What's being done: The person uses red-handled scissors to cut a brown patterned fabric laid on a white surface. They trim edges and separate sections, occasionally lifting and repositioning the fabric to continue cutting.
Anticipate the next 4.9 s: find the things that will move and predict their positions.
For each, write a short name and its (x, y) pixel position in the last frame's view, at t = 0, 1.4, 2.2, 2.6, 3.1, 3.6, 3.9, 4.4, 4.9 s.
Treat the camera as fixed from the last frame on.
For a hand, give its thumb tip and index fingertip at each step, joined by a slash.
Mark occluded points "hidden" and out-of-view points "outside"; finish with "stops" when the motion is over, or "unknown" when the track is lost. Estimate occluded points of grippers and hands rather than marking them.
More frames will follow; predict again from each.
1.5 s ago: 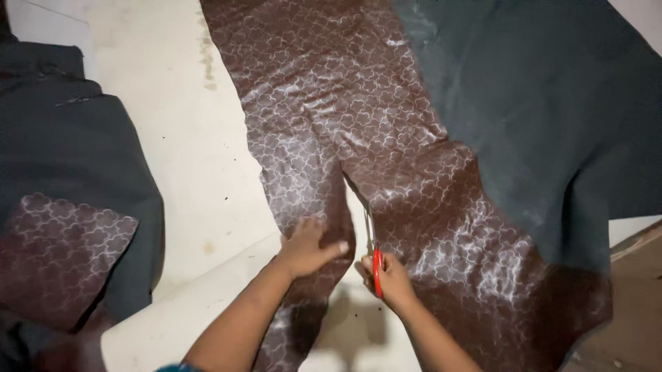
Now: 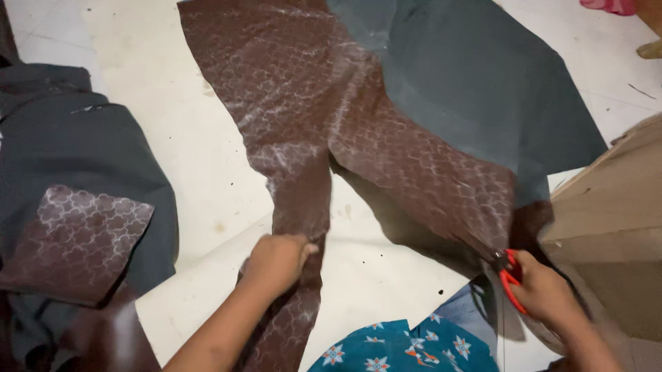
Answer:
red-handled scissors: (501, 262) (384, 239) (404, 275) (455, 305) (418, 285) (405, 269) (406, 268) (407, 275) (408, 278)
large brown flower-patterned fabric: (336, 124) (313, 187) (317, 219) (327, 214) (328, 211) (327, 214) (326, 205) (329, 210) (327, 214)
left hand: (315, 247)/(301, 253) (235, 249)/(235, 247) (336, 321)/(320, 349) (323, 316)/(336, 333) (318, 314)/(324, 344) (312, 328)/(296, 346) (362, 265)/(334, 259) (380, 296)/(383, 267) (391, 320)/(397, 311)
right hand: (503, 276)/(510, 257) (364, 261)/(371, 250) (407, 296)/(405, 281) (466, 315)/(450, 324) (427, 280)/(411, 306) (409, 268)/(405, 292) (411, 268)/(404, 287) (412, 276)/(409, 297) (410, 278)/(413, 302)

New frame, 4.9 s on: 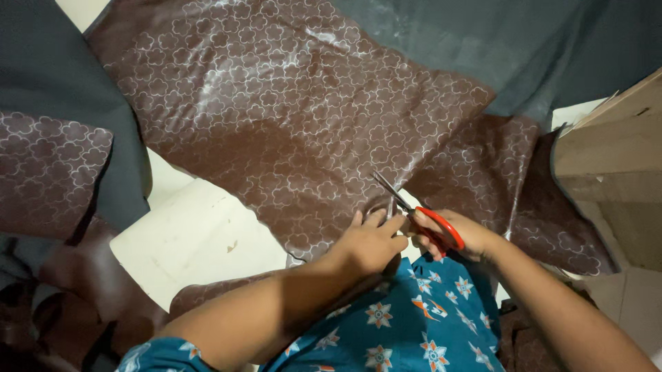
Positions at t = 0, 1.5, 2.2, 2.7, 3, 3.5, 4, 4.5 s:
red-handled scissors: (414, 213) (383, 183) (389, 182) (403, 184) (412, 197) (410, 197) (410, 197) (417, 193)
large brown flower-patterned fabric: (326, 143) (315, 115) (314, 116) (313, 115) (316, 120) (317, 123) stops
left hand: (393, 255)/(399, 246) (364, 217)/(367, 206) (363, 220)/(368, 212) (359, 200)/(363, 195) (374, 214)/(378, 205) (389, 234)/(384, 232) (391, 236)/(388, 233) (388, 241)/(384, 239)
right hand: (417, 213)/(417, 237) (386, 184)/(380, 205) (390, 185)/(384, 200) (404, 187)/(406, 205) (414, 202)/(412, 220) (413, 202)/(418, 219) (417, 191)/(413, 221) (421, 192)/(424, 213)

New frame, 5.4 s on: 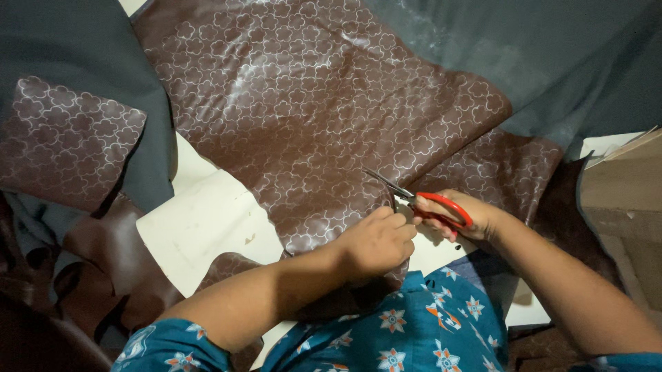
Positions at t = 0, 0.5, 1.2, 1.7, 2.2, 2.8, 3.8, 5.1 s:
red-handled scissors: (416, 200) (410, 206) (401, 192) (404, 196) (400, 199) (392, 205) (399, 183) (388, 183)
large brown flower-patterned fabric: (338, 129) (337, 129) (337, 126) (338, 131) (338, 129) (339, 129) (342, 111) (344, 125)
left hand: (401, 257)/(399, 252) (401, 256)/(399, 253) (400, 266)/(396, 262) (401, 267)/(395, 264) (403, 266)/(398, 262) (393, 199)/(366, 186) (310, 156)/(318, 152) (258, 157)/(209, 124)
right hand: (417, 198)/(418, 223) (412, 206)/(420, 229) (404, 190)/(405, 215) (405, 194)/(406, 216) (401, 199)/(404, 221) (392, 206)/(394, 224) (396, 188)/(394, 205) (386, 187)/(373, 193)

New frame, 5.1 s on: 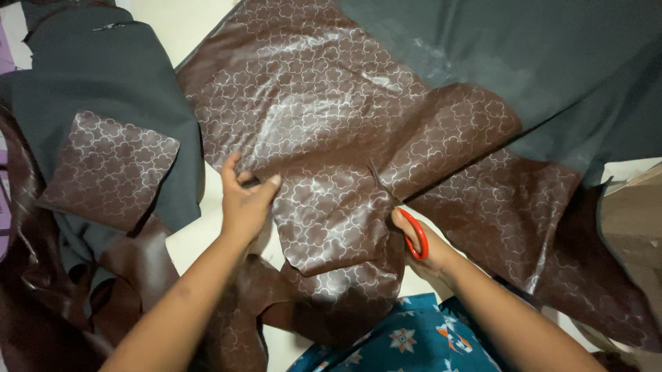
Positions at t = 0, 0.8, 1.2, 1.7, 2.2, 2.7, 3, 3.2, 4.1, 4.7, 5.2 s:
red-handled scissors: (399, 210) (407, 225) (401, 222) (400, 227) (399, 232) (399, 233) (400, 228) (399, 229) (408, 223) (395, 217) (396, 217)
left hand: (276, 183)/(233, 153) (291, 241)/(329, 226) (296, 233)/(310, 212) (365, 246)/(378, 226) (378, 269)/(380, 260) (381, 271)/(381, 261) (378, 275)/(378, 266) (380, 275)/(379, 268) (378, 268)/(380, 258) (379, 276)/(385, 263) (378, 275)/(383, 266)
right hand: (397, 214)/(385, 219) (409, 228)/(399, 248) (401, 221)/(389, 241) (409, 224)/(397, 249) (403, 232)/(396, 258) (403, 231)/(399, 261) (403, 221)/(396, 249) (405, 224)/(397, 249) (409, 220)/(408, 249) (392, 216)/(390, 239) (393, 217)/(395, 244)

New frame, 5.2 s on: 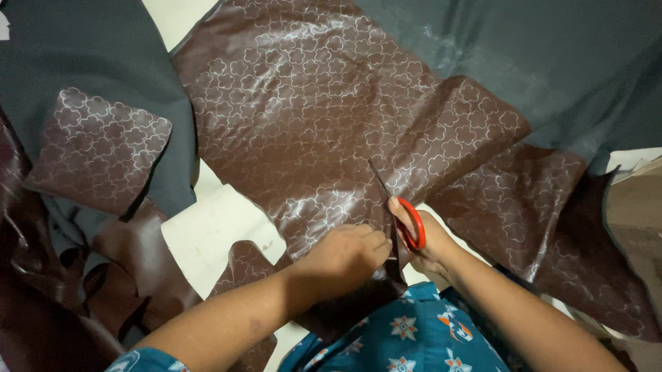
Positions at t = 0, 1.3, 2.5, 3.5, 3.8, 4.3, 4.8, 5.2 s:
red-handled scissors: (397, 202) (397, 191) (454, 226) (569, 126) (620, 196) (444, 158) (384, 188) (414, 186)
large brown flower-patterned fabric: (360, 139) (357, 141) (369, 128) (396, 116) (423, 132) (363, 140) (369, 131) (347, 143)
large dark gray fabric sheet: (536, 54) (536, 54) (536, 54) outside outside (539, 32) stops
left hand: (379, 260)/(384, 252) (370, 271)/(381, 253) (261, 109)/(253, 81) (284, 71)/(278, 55) (303, 57)/(303, 30) (259, 196)/(252, 175) (362, 207)/(356, 164) (330, 240)/(329, 222)
right hand: (395, 201)/(396, 228) (394, 191)/(395, 217) (456, 248)/(449, 247) (544, 116)/(555, 129) (603, 185)/(618, 195) (444, 162)/(460, 127) (358, 188)/(382, 181) (390, 195)/(396, 181)

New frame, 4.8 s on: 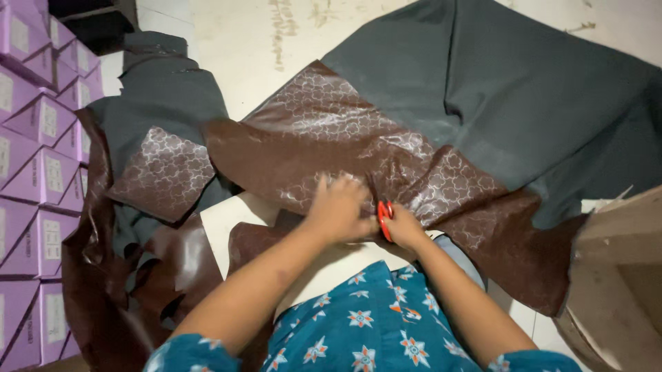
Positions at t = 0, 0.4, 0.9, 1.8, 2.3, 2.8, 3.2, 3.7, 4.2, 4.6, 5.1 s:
red-handled scissors: (384, 214) (407, 213) (404, 224) (413, 257) (399, 247) (398, 249) (401, 248) (397, 255) (389, 243) stops
large brown flower-patterned fabric: (372, 167) (356, 177) (351, 184) (348, 182) (345, 179) stops
left hand: (366, 224)/(362, 191) (339, 251)/(339, 237) (372, 257)/(373, 242) (368, 248)/(372, 236) (370, 251)/(375, 237) (367, 254)/(373, 237) (365, 255)/(371, 236) (365, 255)/(370, 237) (364, 255)/(372, 239) (361, 259)/(369, 241) (360, 259)/(367, 241)
right hand: (363, 211)/(382, 210) (388, 219)/(393, 210) (387, 240)/(389, 228) (417, 251)/(409, 279) (402, 244)/(396, 271) (407, 244)/(396, 272) (409, 242)/(402, 271) (400, 252)/(394, 279) (396, 234)/(387, 265) (396, 236)/(395, 261) (398, 238)/(397, 262)

